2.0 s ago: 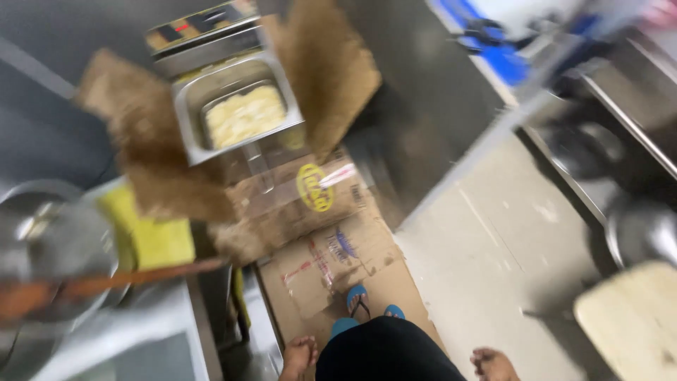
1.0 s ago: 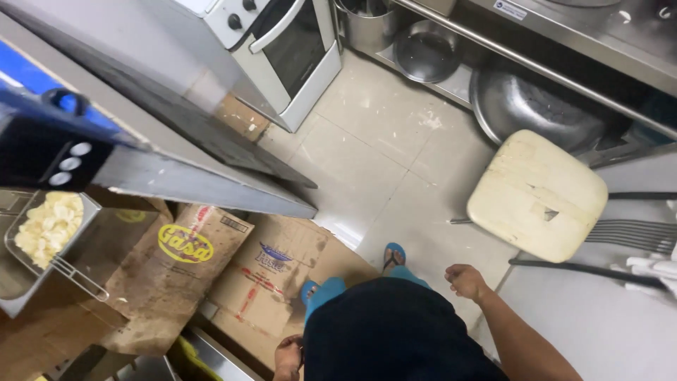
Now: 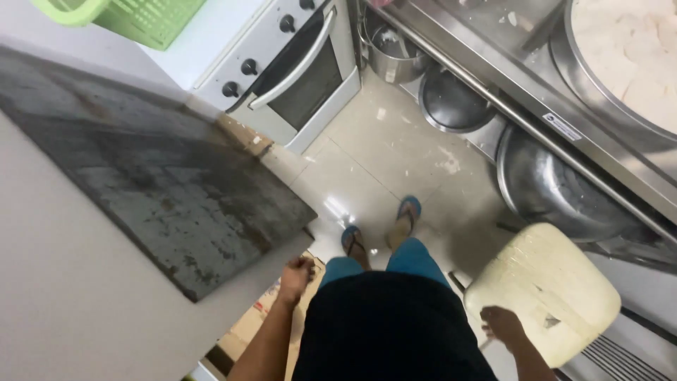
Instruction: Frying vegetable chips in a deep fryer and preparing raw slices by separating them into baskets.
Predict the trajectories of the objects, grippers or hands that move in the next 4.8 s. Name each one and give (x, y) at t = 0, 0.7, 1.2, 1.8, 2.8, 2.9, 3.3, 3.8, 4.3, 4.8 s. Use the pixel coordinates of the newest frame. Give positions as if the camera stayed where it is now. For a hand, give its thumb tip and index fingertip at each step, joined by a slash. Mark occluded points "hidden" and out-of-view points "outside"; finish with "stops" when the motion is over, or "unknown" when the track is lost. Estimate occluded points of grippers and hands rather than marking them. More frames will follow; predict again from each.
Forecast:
left hand: (311, 264)/(312, 265) (349, 252)/(349, 255) (345, 214)/(340, 218) (287, 183)/(287, 187) (282, 159)/(283, 166) (285, 166)/(286, 174) (292, 155)/(292, 163) (300, 145)/(301, 151) (300, 184)/(301, 190) (358, 138)/(359, 143)
right hand: (481, 313)/(480, 311) (521, 206)/(521, 202) (505, 213)/(503, 215) (418, 130)/(421, 132) (434, 127)/(438, 129) (435, 124)/(439, 126) (434, 161)/(437, 165) (454, 165)/(453, 171) (445, 103)/(448, 105) (576, 30)/(570, 21)

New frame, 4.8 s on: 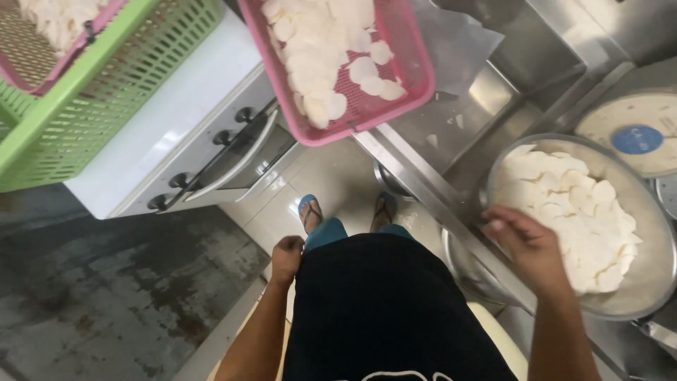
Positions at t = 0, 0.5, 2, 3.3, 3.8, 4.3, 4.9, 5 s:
small bunch of white vegetable slices: hidden hidden hidden (313, 129) (321, 93) (445, 121) (624, 213) (627, 220)
left hand: (301, 241)/(303, 242) (313, 236)/(317, 234) (276, 119)/(272, 111) (314, 104)/(310, 111) (296, 69)/(299, 66) (440, 119)/(445, 97) (635, 197)/(631, 179) (634, 202)/(644, 182)
right hand: (493, 225)/(491, 209) (529, 174)/(530, 162) (312, 121)/(322, 91) (306, 129)/(315, 113) (317, 99)/(322, 97) (452, 121)/(455, 116) (629, 229)/(633, 236) (636, 233)/(641, 236)

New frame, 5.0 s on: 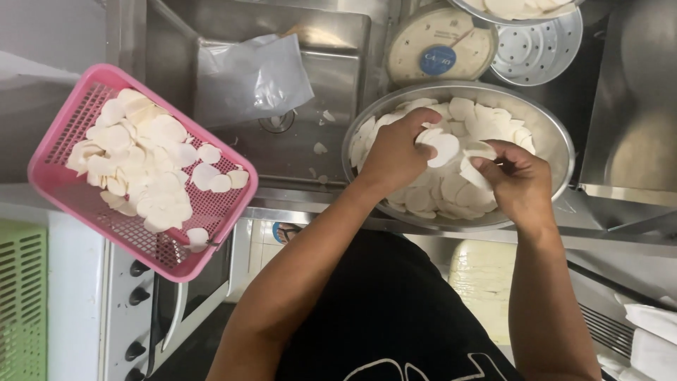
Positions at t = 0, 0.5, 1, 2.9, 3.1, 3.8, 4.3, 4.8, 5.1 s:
small bunch of white vegetable slices: (455, 155) (475, 143) hidden hidden hidden hidden hidden hidden hidden
left hand: (437, 147)/(436, 122) (443, 155)/(458, 135) (350, 186)/(350, 176) (253, 347)/(252, 351) (193, 340)/(199, 335) (156, 272)/(156, 259) (149, 270)/(154, 260) stops
right hand: (477, 154)/(484, 152) (490, 154)/(495, 155) (481, 150)/(480, 148) (99, 207)/(99, 188) (174, 183)/(178, 155) (153, 163)/(152, 121) (154, 163)/(119, 120) (152, 161)/(122, 126) (146, 163)/(129, 123)

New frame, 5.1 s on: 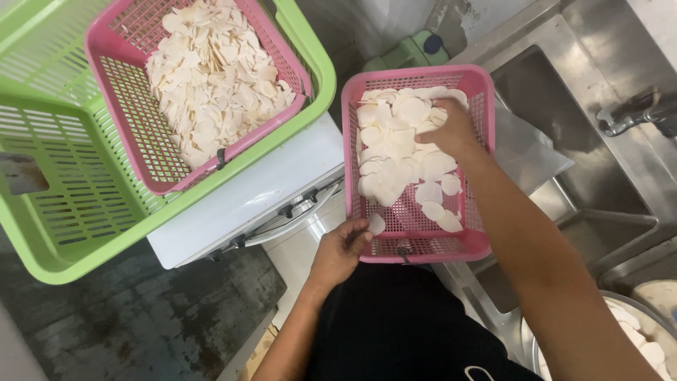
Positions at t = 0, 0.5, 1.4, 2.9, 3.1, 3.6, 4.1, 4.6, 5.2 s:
handful of white vegetable slices: (432, 123) (434, 134) (555, 322) outside outside outside outside outside hidden
left hand: (370, 234)/(367, 223) (372, 237)/(371, 225) (547, 339)/(532, 315) outside outside outside outside outside (581, 351)/(579, 325)
right hand: (415, 142)/(434, 104) (419, 153)/(437, 119) (542, 316)/(569, 299) outside outside outside outside outside (602, 355)/(613, 345)

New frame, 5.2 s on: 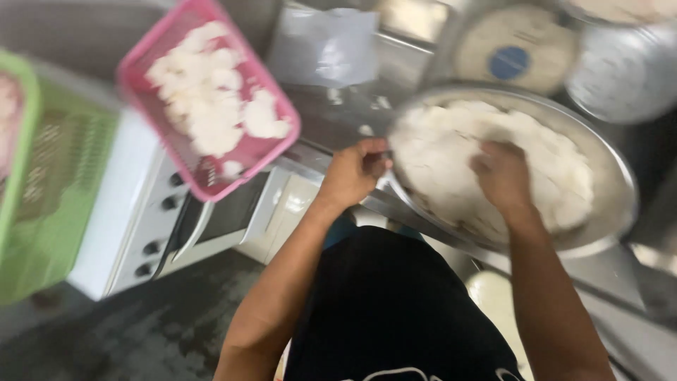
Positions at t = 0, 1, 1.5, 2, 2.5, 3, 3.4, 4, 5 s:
handful of white vegetable slices: hidden hidden hidden (189, 99) (183, 102) (280, 105) (459, 143) (471, 130) (473, 158)
left hand: (386, 161)/(382, 141) (192, 144)/(192, 140) (193, 146)/(195, 141) (189, 145)/(193, 140) (183, 139)/(189, 138) (270, 107)/(277, 107) (443, 136)/(441, 126) (475, 141)/(465, 118) (479, 155)/(475, 138)
right hand: (473, 159)/(481, 145) (219, 117)/(229, 95) (196, 118)/(212, 89) (183, 115)/(202, 95) (175, 108)/(188, 96) (287, 118)/(295, 102) (454, 160)/(478, 132) (535, 172)/(545, 162) (505, 153)/(508, 149)

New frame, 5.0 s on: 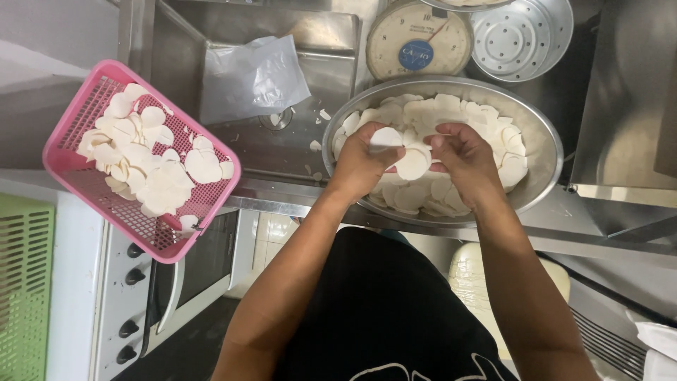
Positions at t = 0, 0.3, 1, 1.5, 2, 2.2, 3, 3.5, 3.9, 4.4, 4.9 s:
handful of white vegetable slices: (402, 153) (409, 150) (407, 157) (446, 161) hidden hidden hidden hidden hidden hidden hidden
handful of white vegetable slices: hidden hidden hidden hidden hidden (161, 184) (175, 189) (183, 158) (382, 147) (424, 144) (428, 147)
left hand: (405, 150)/(398, 136) (400, 146)/(400, 134) (392, 149)/(389, 136) (382, 160)/(372, 135) (178, 182)/(173, 173) (156, 193)/(140, 187) (173, 194)/(174, 181) (197, 164)/(190, 147) (379, 148)/(379, 127) (427, 169)/(427, 140) (423, 151)/(419, 137)
right hand: (428, 141)/(432, 136) (420, 147)/(421, 148) (426, 157)/(433, 140) (438, 154)/(450, 140) (417, 160)/(425, 151) (389, 164)/(397, 154) (357, 186)/(367, 172) (364, 177)/(368, 161) (401, 163)/(408, 146) (429, 165)/(446, 142) (435, 155)/(444, 136)

